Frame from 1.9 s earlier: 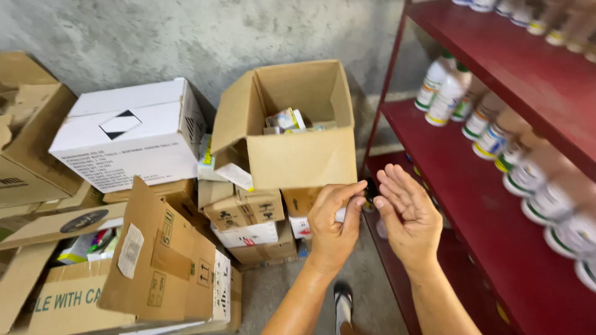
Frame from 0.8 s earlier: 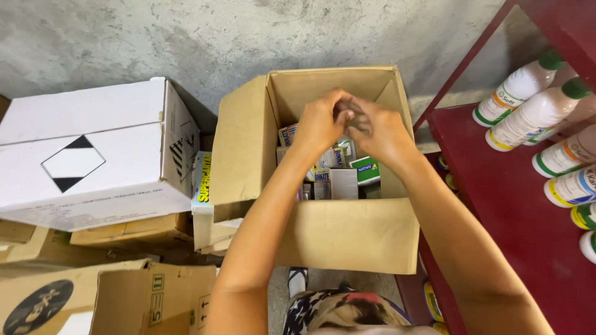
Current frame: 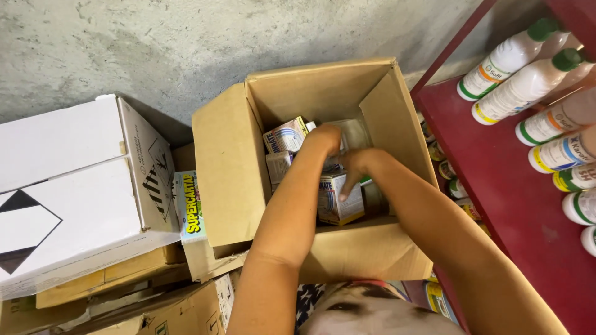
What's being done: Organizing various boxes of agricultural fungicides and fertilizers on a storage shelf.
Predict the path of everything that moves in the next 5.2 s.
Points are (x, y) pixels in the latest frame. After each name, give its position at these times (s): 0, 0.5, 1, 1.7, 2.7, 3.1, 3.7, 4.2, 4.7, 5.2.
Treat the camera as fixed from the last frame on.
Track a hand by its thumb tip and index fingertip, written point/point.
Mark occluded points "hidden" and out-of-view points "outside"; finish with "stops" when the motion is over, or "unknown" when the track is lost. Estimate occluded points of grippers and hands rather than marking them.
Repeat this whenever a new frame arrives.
green and white Nativo box: (365, 179) (365, 179) (365, 179) (365, 179) (373, 63) (447, 58) outside outside outside hidden
yellow and white Binnate box: (341, 199) (344, 202) (327, 159) (298, 174) (263, 171) (263, 171) hidden hidden hidden hidden
left hand: (329, 153)/(331, 145) (331, 147)/(332, 141) (328, 111)/(319, 101) (328, 144)/(326, 131) (321, 58)/(328, 62) (384, 87)/(380, 47) outside outside unknown
right hand: (348, 200)/(336, 164) (330, 200)/(338, 178) (327, 136)/(338, 109) (325, 156)/(320, 125) (411, 50)/(410, 33) (535, 50)/(501, 36) outside outside unknown

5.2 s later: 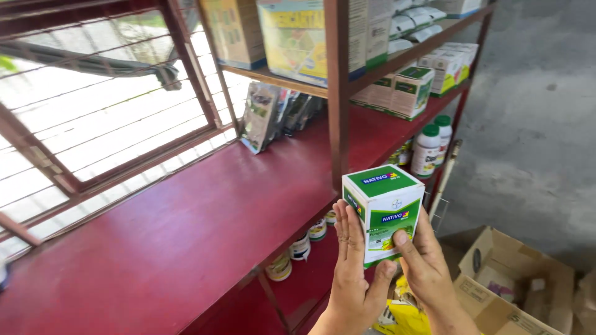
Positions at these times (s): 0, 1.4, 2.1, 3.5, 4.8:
green and white Nativo box: (384, 214) (351, 116) (346, 112) (343, 117) hidden
left hand: (392, 260)/(347, 209) (356, 129)/(338, 110) (343, 119)/(335, 111) (348, 125)/(337, 114) (301, 292)/(271, 282)
right hand: (400, 234)/(402, 197) (371, 123)/(372, 103) (361, 111)/(370, 86) (357, 124)/(357, 100) (306, 285)/(286, 246)

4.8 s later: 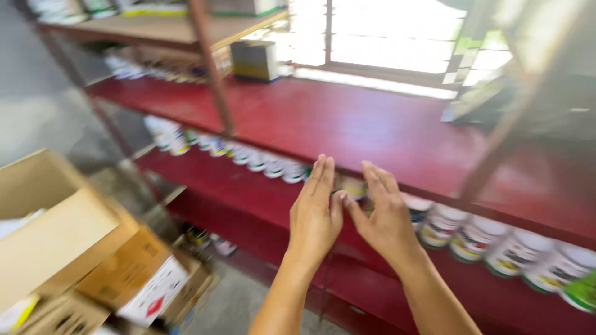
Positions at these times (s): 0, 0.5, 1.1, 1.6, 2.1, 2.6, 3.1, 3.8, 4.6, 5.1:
yellow and white Binnate box: hidden (7, 231) (7, 231) (7, 231) (28, 226) (51, 222) (9, 178) (5, 182) (15, 147) (92, 133)
left hand: (339, 192)/(329, 158) (153, 220)/(123, 193) (78, 188)/(47, 171) (14, 195)/outside (12, 231)/(14, 231) (28, 219)/(24, 216) (34, 195)/outside (35, 196)/outside (35, 169)/outside (75, 145)/(80, 128)
right hand: (349, 198)/(366, 161) (170, 216)/(174, 175) (90, 187)/(85, 155) (35, 190)/(22, 165) (34, 218)/(16, 201) (60, 233)/(47, 204) (16, 173)/(31, 163) (8, 181)/outside (33, 160)/(29, 126) (110, 154)/(117, 118)

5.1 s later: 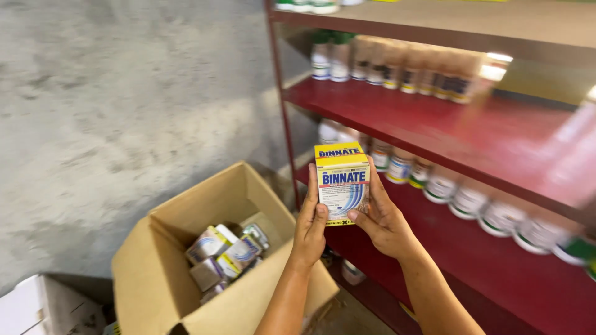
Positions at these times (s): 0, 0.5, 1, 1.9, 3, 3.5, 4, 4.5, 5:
yellow and white Binnate box: (343, 183) outside outside hidden hidden hidden hidden hidden hidden
left hand: (323, 203)/(312, 167) (579, 325)/(542, 246) outside unknown
right hand: (350, 213)/(368, 159) outside outside unknown

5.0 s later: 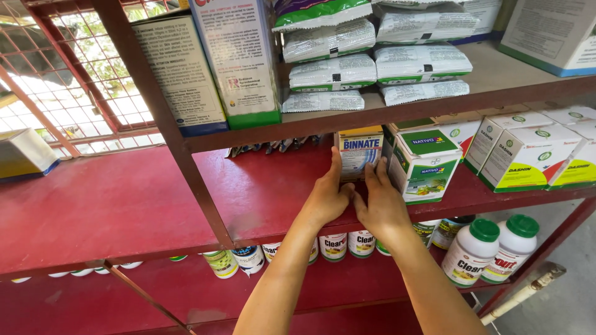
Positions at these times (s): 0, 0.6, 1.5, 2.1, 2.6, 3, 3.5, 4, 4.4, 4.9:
yellow and white Binnate box: (359, 152) (360, 149) (298, 163) hidden hidden hidden hidden hidden hidden hidden
left hand: (350, 186)/(330, 146) (352, 185)/(331, 147) (177, 271)/(152, 252) outside outside outside outside outside outside outside
right hand: (356, 195)/(371, 163) (357, 192)/(373, 162) (196, 286)/(186, 247) outside outside outside outside outside outside outside

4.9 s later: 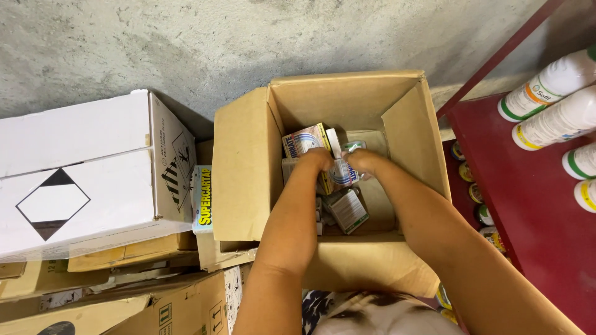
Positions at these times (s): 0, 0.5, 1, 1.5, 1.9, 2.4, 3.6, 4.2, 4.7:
yellow and white Binnate box: (339, 174) (334, 179) (338, 184) (340, 193) (343, 194) (398, 157) hidden hidden hidden
left hand: (326, 165)/(323, 163) (337, 161)/(333, 167) (347, 174)/(324, 166) (341, 195)/(329, 170) (345, 200)/(343, 163) (390, 150)/(391, 124) outside unknown
right hand: (341, 152)/(347, 159) (341, 155)/(341, 157) (340, 164)/(342, 172) (344, 179)/(349, 179) (343, 148)/(343, 150) (449, 156)/(479, 113) unknown

